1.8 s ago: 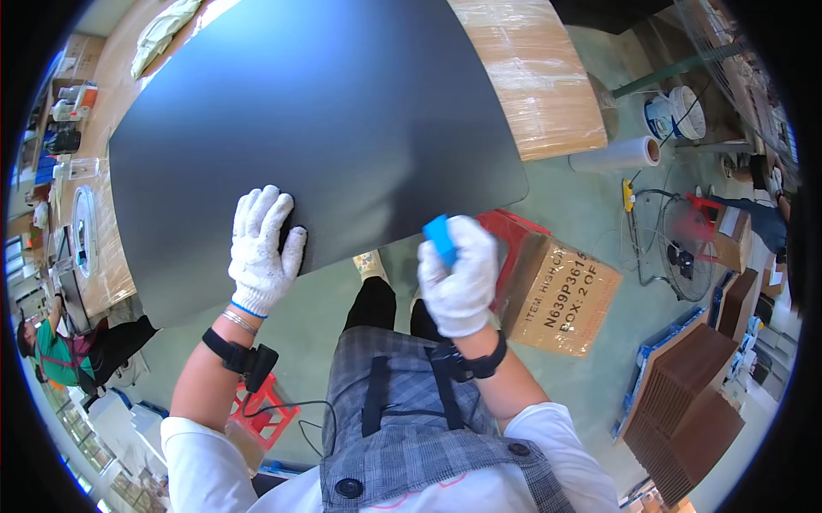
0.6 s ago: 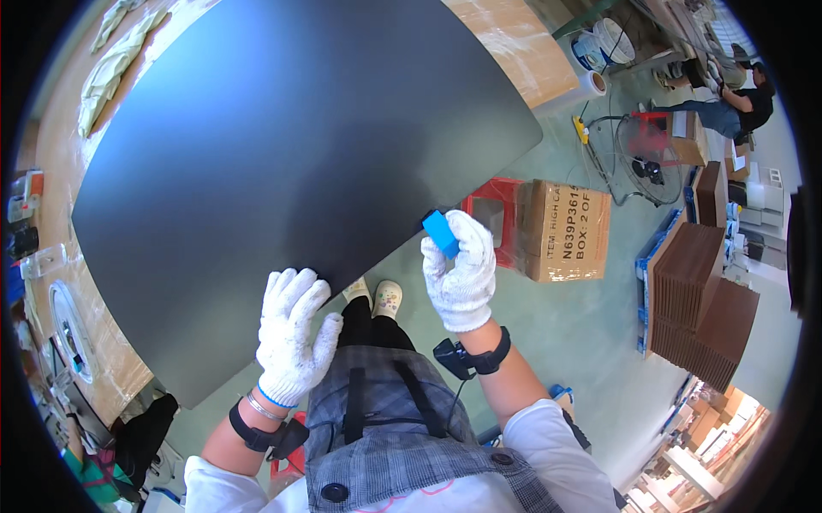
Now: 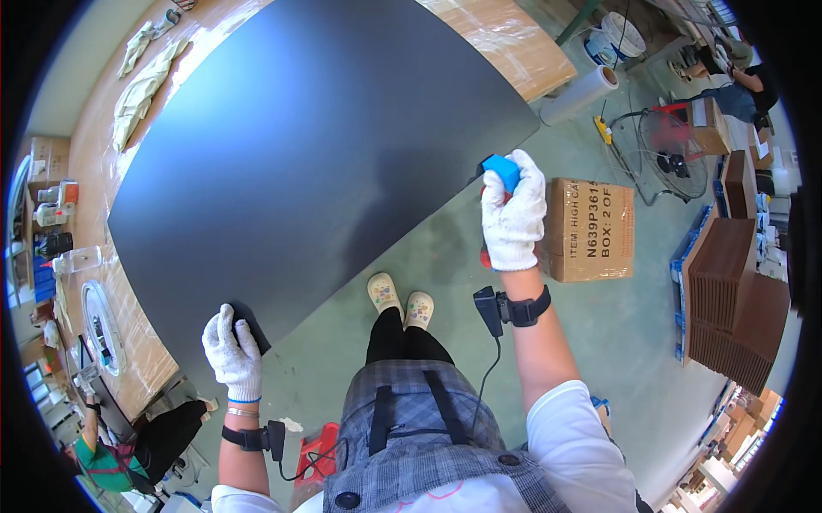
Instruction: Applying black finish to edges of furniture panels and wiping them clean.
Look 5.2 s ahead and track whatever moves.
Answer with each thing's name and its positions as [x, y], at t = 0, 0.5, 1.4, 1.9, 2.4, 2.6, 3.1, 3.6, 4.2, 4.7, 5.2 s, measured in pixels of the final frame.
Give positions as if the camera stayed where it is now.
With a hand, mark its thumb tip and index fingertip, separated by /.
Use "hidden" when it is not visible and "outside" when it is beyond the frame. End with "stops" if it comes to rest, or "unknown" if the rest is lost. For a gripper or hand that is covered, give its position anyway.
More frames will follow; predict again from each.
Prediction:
blue sponge applicator with black tip: [501, 171] [402, 266] [142, 363] [99, 317] [101, 313] [104, 308] [104, 307] [94, 323] [290, 298] [500, 211] [471, 209]
left hand: [238, 323]/[227, 306] [241, 320]/[231, 307] [156, 372]/[148, 365] [162, 371]/[153, 361] [163, 373]/[153, 360] [162, 373]/[153, 362] [165, 371]/[154, 360] [162, 371]/[155, 365] [183, 364]/[166, 352] [203, 333]/[190, 313] [201, 336]/[188, 316]
right hand: [487, 176]/[512, 158] [426, 257]/[398, 232] [136, 366]/[135, 341] [102, 319]/[92, 311] [104, 316]/[94, 307] [107, 311]/[97, 302] [106, 309]/[96, 298] [87, 323]/[90, 311] [307, 293]/[289, 263] [492, 219]/[523, 197] [456, 218]/[487, 193]

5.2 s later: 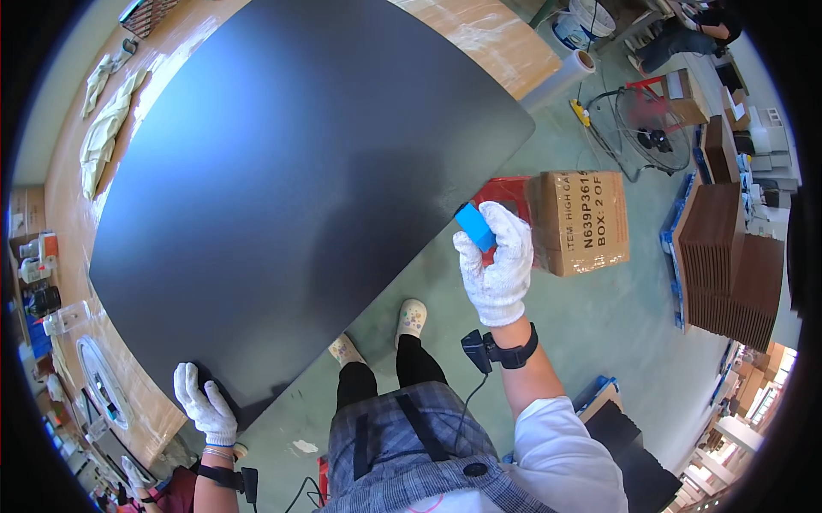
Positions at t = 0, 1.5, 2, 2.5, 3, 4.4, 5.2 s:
blue sponge applicator with black tip: [474, 226] [503, 195] [510, 191] [479, 223] [265, 358] [194, 483] [201, 488]
right hand: [458, 235]/[490, 207] [487, 201]/[519, 177] [495, 194]/[518, 174] [472, 231]/[488, 202] [260, 381]/[261, 327] [188, 491]/[182, 471] [196, 497]/[190, 479]

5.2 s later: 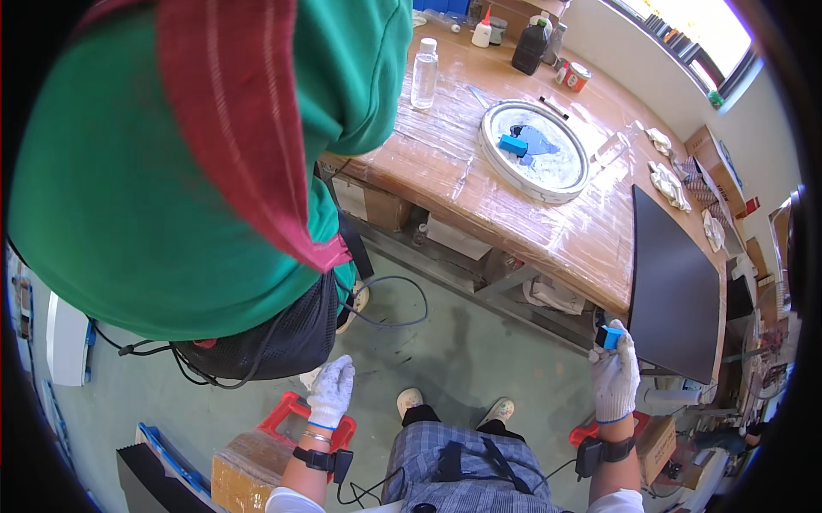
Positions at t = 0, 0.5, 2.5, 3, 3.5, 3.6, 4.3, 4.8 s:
blue sponge applicator with black tip: [609, 337] [609, 336] [694, 397] [700, 393] [691, 390] [692, 390] [673, 382] [661, 377]
left hand: [348, 369]/[345, 360] [352, 379]/[350, 371] [561, 241]/[550, 233] [552, 236]/[539, 228] [554, 238]/[543, 230] [558, 239]/[546, 230] [573, 247]/[564, 241] [588, 254]/[581, 249]
right hand: [627, 337]/[615, 322] [629, 336]/[616, 321] [695, 395]/[698, 399] [700, 393]/[705, 394] [690, 390]/[695, 392] [691, 390]/[695, 392] [671, 384]/[677, 383] [656, 379]/[665, 376]

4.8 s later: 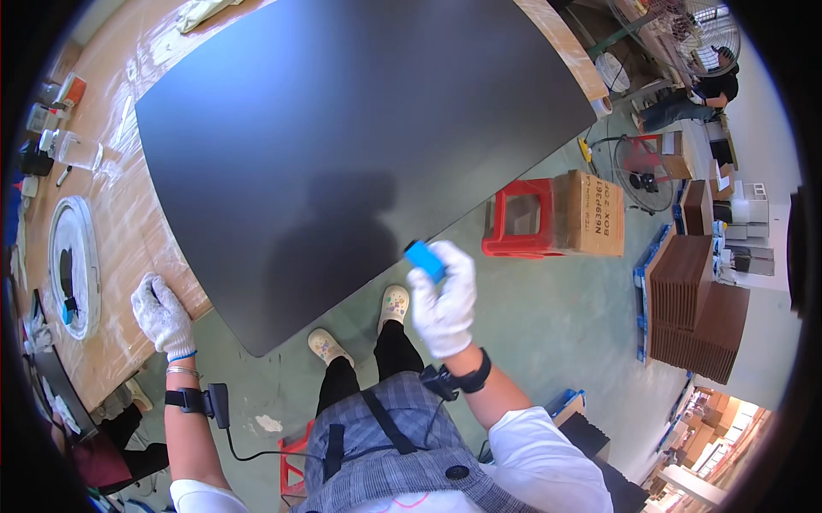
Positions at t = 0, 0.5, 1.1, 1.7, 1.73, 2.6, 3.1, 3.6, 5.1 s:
blue sponge applicator with black tip: [425, 260] [461, 231] [431, 253] [428, 257] [424, 260] [314, 338] [272, 367] [262, 374] [381, 298]
left hand: [156, 281]/[153, 279] [160, 278]/[156, 276] [161, 279]/[157, 278] [163, 273]/[159, 270] [162, 274]/[159, 271] [170, 269]/[166, 266] [174, 269]/[171, 266] [174, 270]/[170, 267] [161, 279]/[158, 274]
right hand: [417, 271]/[436, 249] [449, 236]/[477, 220] [423, 263]/[449, 240] [417, 259]/[446, 242] [408, 267]/[435, 249] [303, 344]/[322, 329] [271, 371]/[268, 360] [264, 373]/[253, 370] [367, 307]/[389, 288]

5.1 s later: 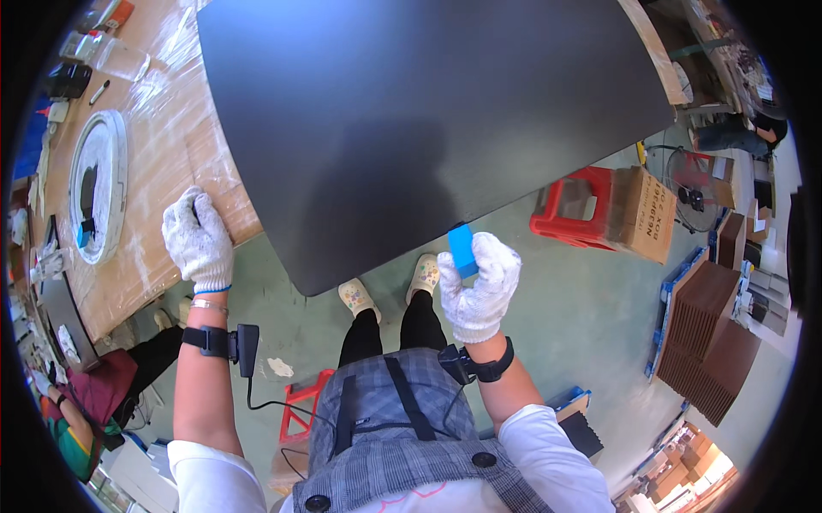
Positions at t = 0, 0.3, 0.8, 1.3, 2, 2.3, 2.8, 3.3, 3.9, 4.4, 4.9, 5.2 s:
blue sponge applicator with black tip: [462, 249] [509, 225] [506, 223] [575, 186] [604, 170] [646, 148] [673, 139] [647, 151] [513, 217] [326, 306] [332, 301] [323, 295]
left hand: [201, 197]/[197, 193] [198, 199]/[194, 194] [195, 201]/[191, 198] [190, 205]/[187, 202] [177, 214]/[174, 209] [174, 218]/[171, 214] [171, 222]/[167, 219] [175, 215]/[170, 214] [196, 200]/[191, 196] [226, 188]/[220, 186] [232, 188]/[225, 187] [235, 189]/[228, 188]
right hand: [441, 257]/[478, 238] [491, 230]/[530, 215] [487, 231]/[527, 212] [560, 187]/[593, 178] [593, 170]/[620, 164] [644, 144]/[660, 148] [672, 135]/[684, 139] [645, 149]/[660, 147] [494, 225]/[531, 207] [320, 313]/[336, 297] [328, 303]/[329, 288] [324, 297]/[317, 281]

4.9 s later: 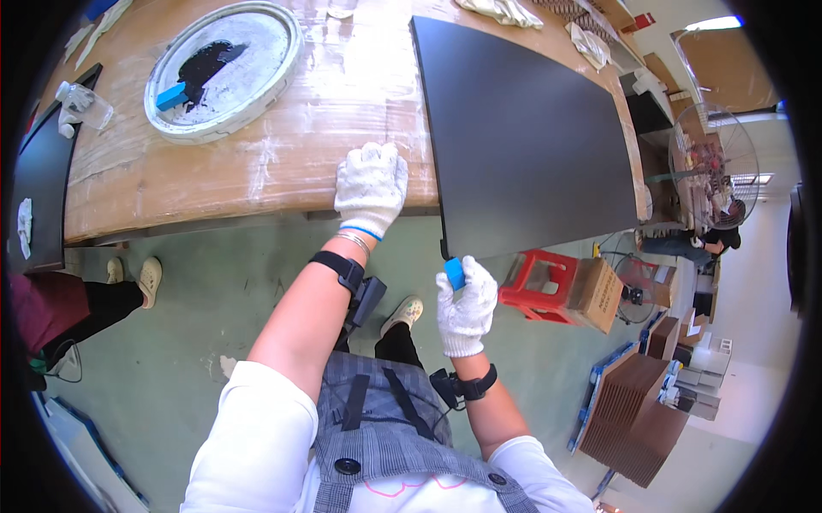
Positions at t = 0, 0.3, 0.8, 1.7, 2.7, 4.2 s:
blue sponge applicator with black tip: [455, 273] [447, 268] [456, 257] [249, 66] [258, 70] [298, 60]
left hand: [399, 162]/[390, 157] [400, 164]/[390, 160] [389, 183]/[385, 167] [240, 391]/[239, 385] [251, 392]/[247, 386] [252, 397]/[251, 391]
right hand: [439, 278]/[468, 259] [433, 274]/[459, 253] [451, 261]/[471, 238] [256, 115]/[252, 71] [269, 110]/[260, 84] [294, 71]/[310, 65]

